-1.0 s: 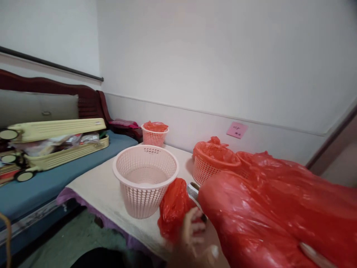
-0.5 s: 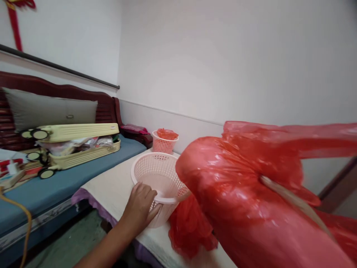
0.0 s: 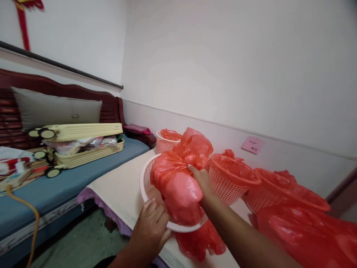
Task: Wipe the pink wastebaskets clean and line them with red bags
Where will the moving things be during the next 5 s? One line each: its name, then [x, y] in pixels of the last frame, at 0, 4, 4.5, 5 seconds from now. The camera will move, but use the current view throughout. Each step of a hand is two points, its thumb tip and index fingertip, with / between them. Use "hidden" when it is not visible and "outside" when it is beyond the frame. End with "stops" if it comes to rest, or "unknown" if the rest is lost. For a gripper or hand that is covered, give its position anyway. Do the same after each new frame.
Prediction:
red plastic bag: [180, 175] hidden [162, 187] [160, 183]

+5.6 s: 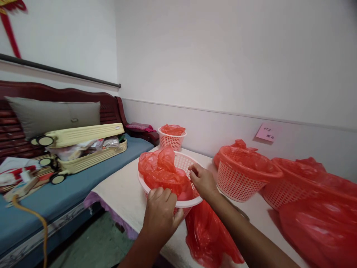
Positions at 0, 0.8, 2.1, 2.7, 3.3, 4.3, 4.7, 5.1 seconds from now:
left hand: [177, 203]/[174, 207] [179, 204]/[174, 206] [178, 203]/[174, 206] [181, 203]/[174, 205] [181, 203]/[174, 205] [171, 206]/[169, 187] [168, 203]/[162, 197] [166, 204]/[163, 195]
right hand: [191, 172]/[188, 171] [194, 173]/[189, 173] [193, 173]/[190, 173] [193, 173]/[191, 174] [187, 179]/[186, 172] [188, 192]/[186, 197] [193, 194]/[187, 196] [193, 184]/[188, 183]

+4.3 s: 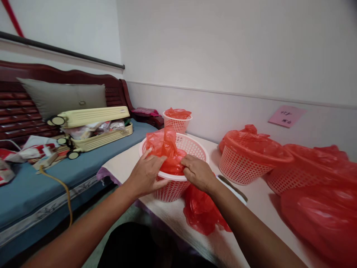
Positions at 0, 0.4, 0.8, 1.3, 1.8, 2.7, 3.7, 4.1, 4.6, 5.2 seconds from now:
pink perforated wastebasket: [173, 167] [173, 167] [171, 166] [171, 165] [169, 167] [167, 168] [170, 175] [172, 177] [170, 174] [169, 182]
red plastic bag: [166, 153] [165, 153] [166, 152] [163, 153] [159, 155] [166, 158] [171, 170] [172, 172] [170, 172] [168, 174]
left hand: [168, 178]/[167, 162] [166, 176]/[160, 170] [164, 176]/[161, 169] [163, 179]/[157, 179] [160, 184]/[155, 184] [153, 192]/[150, 194] [177, 174]/[173, 158] [169, 164]/[176, 152] [173, 160]/[171, 156] [172, 138]/[180, 134]
right hand: [186, 168]/[183, 172] [190, 170]/[184, 171] [190, 160]/[186, 159] [179, 165]/[181, 168] [169, 167]/[171, 155] [204, 158]/[205, 160] [212, 171]/[211, 171] [214, 172]/[213, 172] [212, 169]/[211, 169] [214, 172]/[210, 171]

